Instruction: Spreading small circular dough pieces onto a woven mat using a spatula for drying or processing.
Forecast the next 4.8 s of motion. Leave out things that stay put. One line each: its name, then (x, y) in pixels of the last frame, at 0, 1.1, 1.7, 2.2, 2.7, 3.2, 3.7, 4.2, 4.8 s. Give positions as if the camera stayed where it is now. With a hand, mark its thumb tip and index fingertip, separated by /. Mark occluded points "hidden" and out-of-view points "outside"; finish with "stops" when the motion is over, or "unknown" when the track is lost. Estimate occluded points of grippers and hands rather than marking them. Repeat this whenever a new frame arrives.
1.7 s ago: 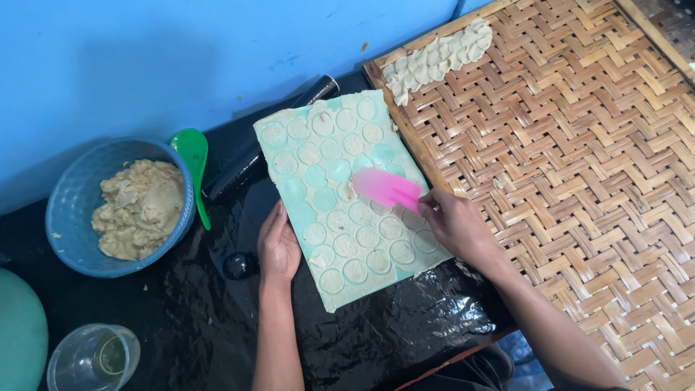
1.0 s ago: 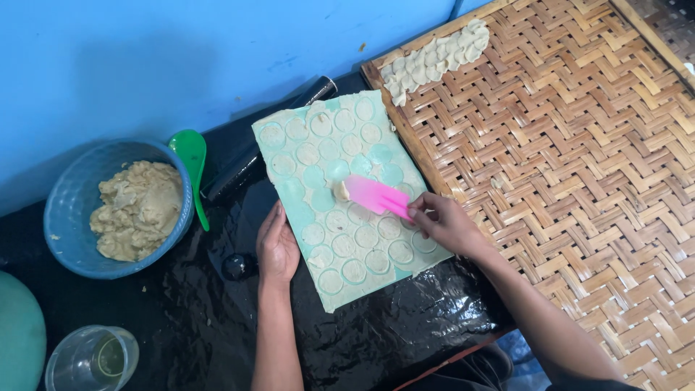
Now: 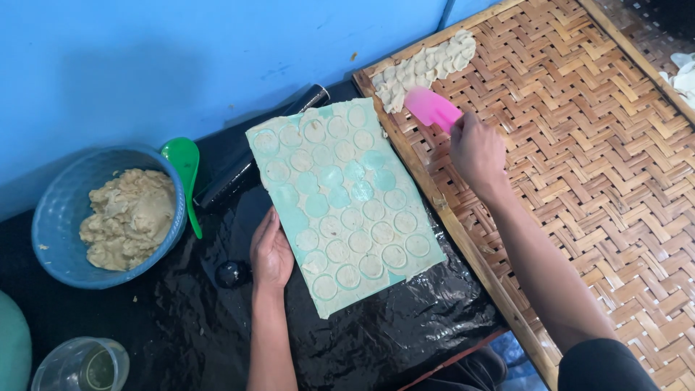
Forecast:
pink spatula: (433, 110) (412, 210) (407, 214) (402, 219) (429, 160) (435, 107) (444, 108) (433, 202) (433, 209)
small round dough piece: (374, 210) (374, 210) (374, 210) (366, 215) (395, 146) (407, 94) (406, 100) hidden hidden
right hand: (454, 127)/(461, 128) (444, 229)/(454, 228) (441, 231)/(450, 228) (437, 234)/(440, 236) (456, 186)/(456, 191) (457, 125)/(461, 129) (467, 127)/(474, 132) (464, 222)/(472, 221) (461, 229)/(471, 229)

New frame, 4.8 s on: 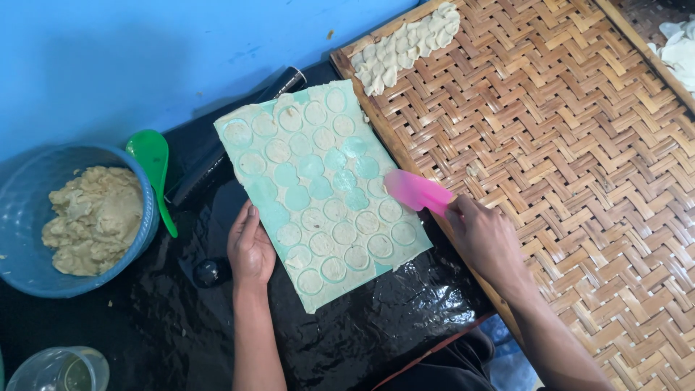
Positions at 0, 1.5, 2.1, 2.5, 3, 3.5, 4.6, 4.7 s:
pink spatula: (418, 192) (435, 82) (460, 96) (460, 119) (441, 143) (442, 151) (426, 170) (425, 168)
green mold board with round cells: (323, 194) (325, 193) (312, 180) (308, 148) (333, 140) (332, 136) stops
small round dough piece: (378, 187) (402, 66) hidden hidden hidden hidden hidden hidden
small round dough piece: (390, 210) (390, 210) (390, 210) (390, 210) (390, 210) (390, 210) (392, 160) (390, 158)
left hand: (251, 207)/(264, 188) (254, 206)/(266, 185) (245, 200)/(248, 182) (242, 158)/(249, 143) (268, 151)/(273, 133) (266, 141)/(276, 124) stops
right hand: (446, 212)/(456, 212) (454, 103)/(461, 106) (486, 119)/(494, 120) (493, 143)/(498, 143) (471, 164)/(480, 163) (470, 177)/(477, 175) (455, 190)/(459, 188) (455, 190)/(456, 193)

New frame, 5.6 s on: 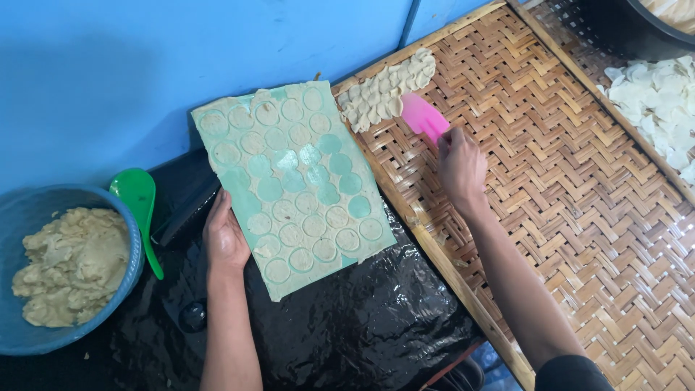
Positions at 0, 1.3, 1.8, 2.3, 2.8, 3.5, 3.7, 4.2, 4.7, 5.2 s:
pink spatula: (425, 117) (408, 228) (400, 234) (430, 147) (430, 109) (402, 145) (385, 215) (383, 229) (378, 236) (410, 172)
small round dough piece: (370, 228) (370, 228) (366, 232) (400, 133) (403, 94) hidden hidden hidden hidden hidden
small round dough piece: (347, 240) (347, 240) (347, 240) (347, 240) (347, 240) (347, 240) (347, 240) (347, 240) (344, 242) (377, 162)
right hand: (442, 139)/(448, 142) (440, 248)/(446, 243) (438, 250)/(440, 252) (451, 175)/(449, 178) (448, 130)/(449, 133) (438, 168)/(441, 170) (420, 230)/(426, 226) (418, 245)/(424, 240) (414, 244)/(419, 243) (440, 193)/(438, 197)

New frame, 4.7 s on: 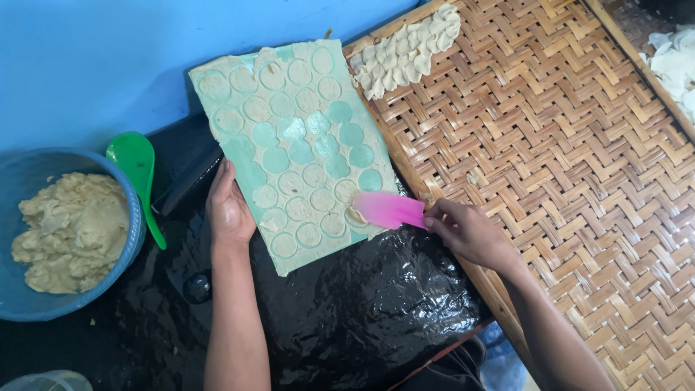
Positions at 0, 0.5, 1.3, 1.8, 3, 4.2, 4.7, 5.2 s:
pink spatula: (389, 211) (428, 143) (469, 68) (481, 62) (386, 185) (386, 188) (378, 193) (406, 161)
small round dough piece: (354, 215) (394, 131) (442, 52) (438, 54) hidden hidden hidden hidden
small round dough piece: (345, 190) (345, 190) (345, 190) (345, 190) (345, 190) (345, 190) (341, 192) (372, 146)
right hand: (427, 220)/(432, 220) (458, 169)/(456, 172) (486, 93)/(489, 96) (497, 87)/(502, 96) (419, 206)/(427, 202) (418, 207)/(426, 203) (414, 209)/(416, 213) (440, 190)/(436, 191)

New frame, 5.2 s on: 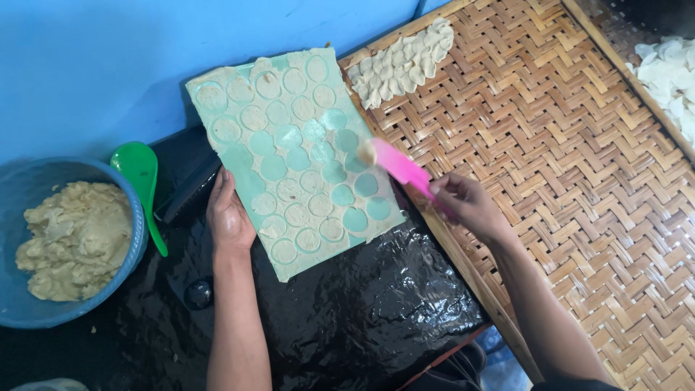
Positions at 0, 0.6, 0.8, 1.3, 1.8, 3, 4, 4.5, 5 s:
pink spatula: (400, 167) (464, 77) (469, 81) (429, 103) (354, 179) (352, 183) (346, 180) (343, 179) (465, 89)
small round dough piece: (366, 153) (439, 54) (441, 59) hidden hidden hidden hidden hidden hidden
small round dough piece: (311, 181) (311, 181) (311, 181) (311, 181) (311, 181) (311, 181) (311, 181) (310, 172) (441, 67)
right hand: (434, 195)/(430, 196) (479, 101)/(481, 107) (483, 102)/(486, 106) (457, 132)/(455, 132) (386, 201)/(391, 196) (384, 207)/(390, 205) (379, 197)/(386, 194) (380, 197)/(380, 198) (478, 116)/(483, 119)

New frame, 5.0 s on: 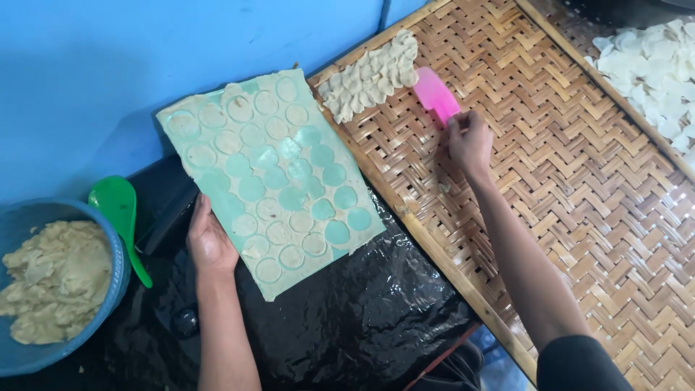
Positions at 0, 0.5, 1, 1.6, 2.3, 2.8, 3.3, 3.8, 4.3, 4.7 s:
pink spatula: (435, 96) (444, 76) (440, 80) (332, 207) (334, 210) (331, 218) (363, 174) (440, 88) (442, 86) (457, 81)
small round dough piece: (409, 77) (417, 62) (408, 64) (408, 64) (408, 64) (408, 64) (408, 64) hidden hidden hidden
small round dough piece: (301, 222) (301, 222) (301, 222) (301, 222) (301, 222) (297, 224) (329, 166) (414, 68) stops
right hand: (451, 120)/(456, 123) (459, 95)/(465, 99) (460, 105)/(466, 107) (367, 221)/(377, 218) (369, 224)/(378, 220) (367, 227)/(371, 229) (395, 195)/(395, 198) (457, 111)/(458, 115) (457, 108)/(458, 113) (472, 105)/(481, 109)

